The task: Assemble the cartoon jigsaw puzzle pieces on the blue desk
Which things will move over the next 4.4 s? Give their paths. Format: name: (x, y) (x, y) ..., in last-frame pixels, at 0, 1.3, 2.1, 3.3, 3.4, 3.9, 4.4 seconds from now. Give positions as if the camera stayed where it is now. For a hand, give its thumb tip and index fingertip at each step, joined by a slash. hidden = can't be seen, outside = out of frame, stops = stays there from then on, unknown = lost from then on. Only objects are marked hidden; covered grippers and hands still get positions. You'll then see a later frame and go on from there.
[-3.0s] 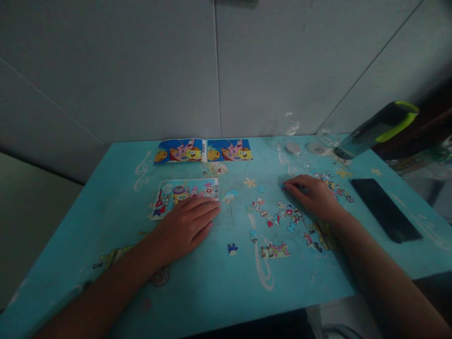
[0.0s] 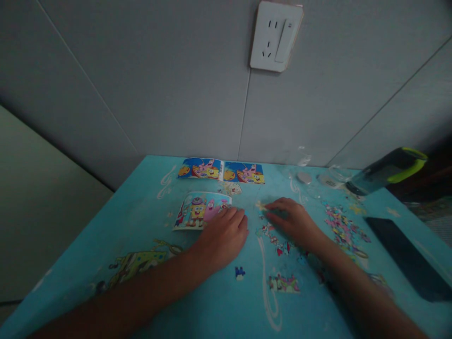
left hand: (247, 231)/(247, 224) (252, 234)/(257, 220) stops
right hand: (270, 213)/(266, 209) (262, 218)/(257, 212) (299, 208)/(289, 204) (296, 211)/(284, 209) (296, 211)/(284, 208) (287, 214)/(278, 211) (276, 217)/(271, 211)

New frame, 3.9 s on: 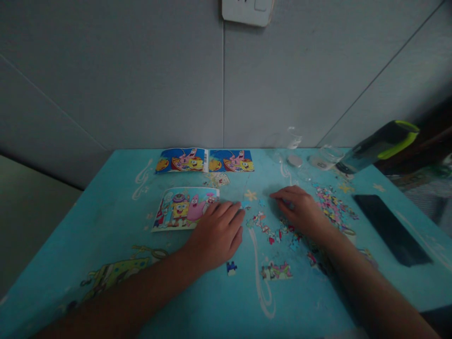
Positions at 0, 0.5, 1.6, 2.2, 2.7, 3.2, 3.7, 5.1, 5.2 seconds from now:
light blue puzzle piece with pink mark: hidden (265, 200) (273, 196) (255, 204) (252, 203) (252, 203) (252, 203) (265, 200) (267, 200)
right hand: (278, 201)/(269, 198) (267, 204)/(261, 199) (281, 197)/(274, 195) (261, 206)/(256, 205) (256, 202)/(252, 203) (257, 202)/(252, 203) (256, 201)/(252, 201) (271, 200)/(267, 200) (271, 199)/(267, 199)

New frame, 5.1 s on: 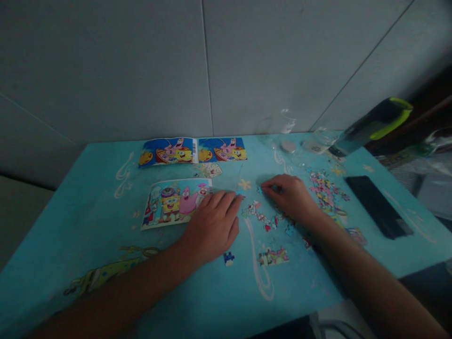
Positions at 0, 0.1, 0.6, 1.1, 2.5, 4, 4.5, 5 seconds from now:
light blue puzzle piece with pink mark: (260, 189) (262, 188) (284, 191) (284, 191) (284, 191) (284, 191) hidden hidden
light blue puzzle piece: hidden hidden hidden hidden hidden (285, 221) (266, 203) (259, 198)
right hand: (265, 189)/(261, 188) (266, 188)/(262, 188) (295, 168)/(291, 166) (290, 173)/(282, 169) (287, 180)/(275, 179) (296, 231)/(288, 229) (274, 208)/(266, 204) (264, 201)/(261, 198)

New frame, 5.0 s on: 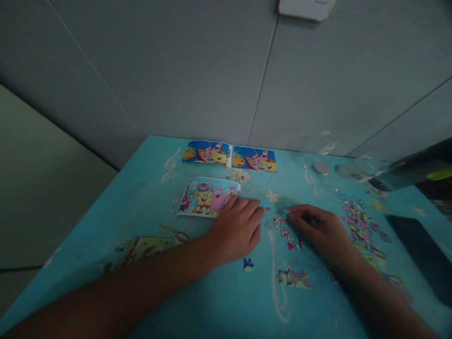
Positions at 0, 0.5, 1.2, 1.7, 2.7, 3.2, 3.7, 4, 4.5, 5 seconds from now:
light blue puzzle piece: (285, 214) (287, 211) (287, 211) (286, 212) (286, 211) (298, 205) (304, 208) (301, 210) (308, 210) (292, 220)
right hand: (290, 217)/(287, 214) (291, 214)/(288, 210) (293, 213)/(290, 211) (293, 212)/(287, 208) (292, 213)/(285, 210) (303, 208)/(299, 205) (311, 208)/(306, 207) (309, 209)/(302, 209) (314, 210)/(309, 210) (300, 221)/(294, 222)

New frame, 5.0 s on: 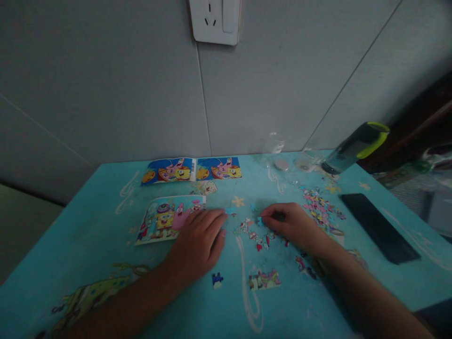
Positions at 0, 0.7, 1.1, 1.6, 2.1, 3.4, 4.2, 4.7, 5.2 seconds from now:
light blue puzzle piece: (259, 220) (250, 222) (236, 230) (243, 230) (239, 206) (239, 209) (268, 198) (260, 210) (260, 210)
left hand: (222, 231)/(230, 217) (219, 225)/(228, 219) (226, 231)/(232, 222) (230, 235)/(232, 225) (229, 235)/(231, 224) stops
right hand: (265, 219)/(262, 221) (257, 220)/(253, 221) (240, 236)/(234, 232) (246, 230)/(246, 230) (243, 207)/(241, 208) (244, 207)/(245, 211) (269, 198)/(268, 198) (265, 213)/(262, 208) (265, 212)/(261, 208)

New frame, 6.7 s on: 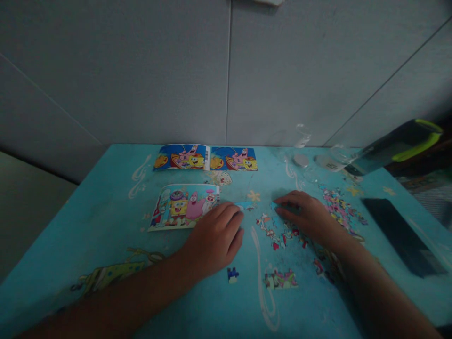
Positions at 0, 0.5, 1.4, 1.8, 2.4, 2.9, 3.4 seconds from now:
light blue puzzle piece: (273, 205) (274, 206) (274, 219) (273, 213) (259, 201) stops
right hand: (280, 209)/(275, 204) (279, 209)/(275, 204) (279, 224)/(276, 218) (276, 214)/(275, 214) (265, 202)/(260, 202) stops

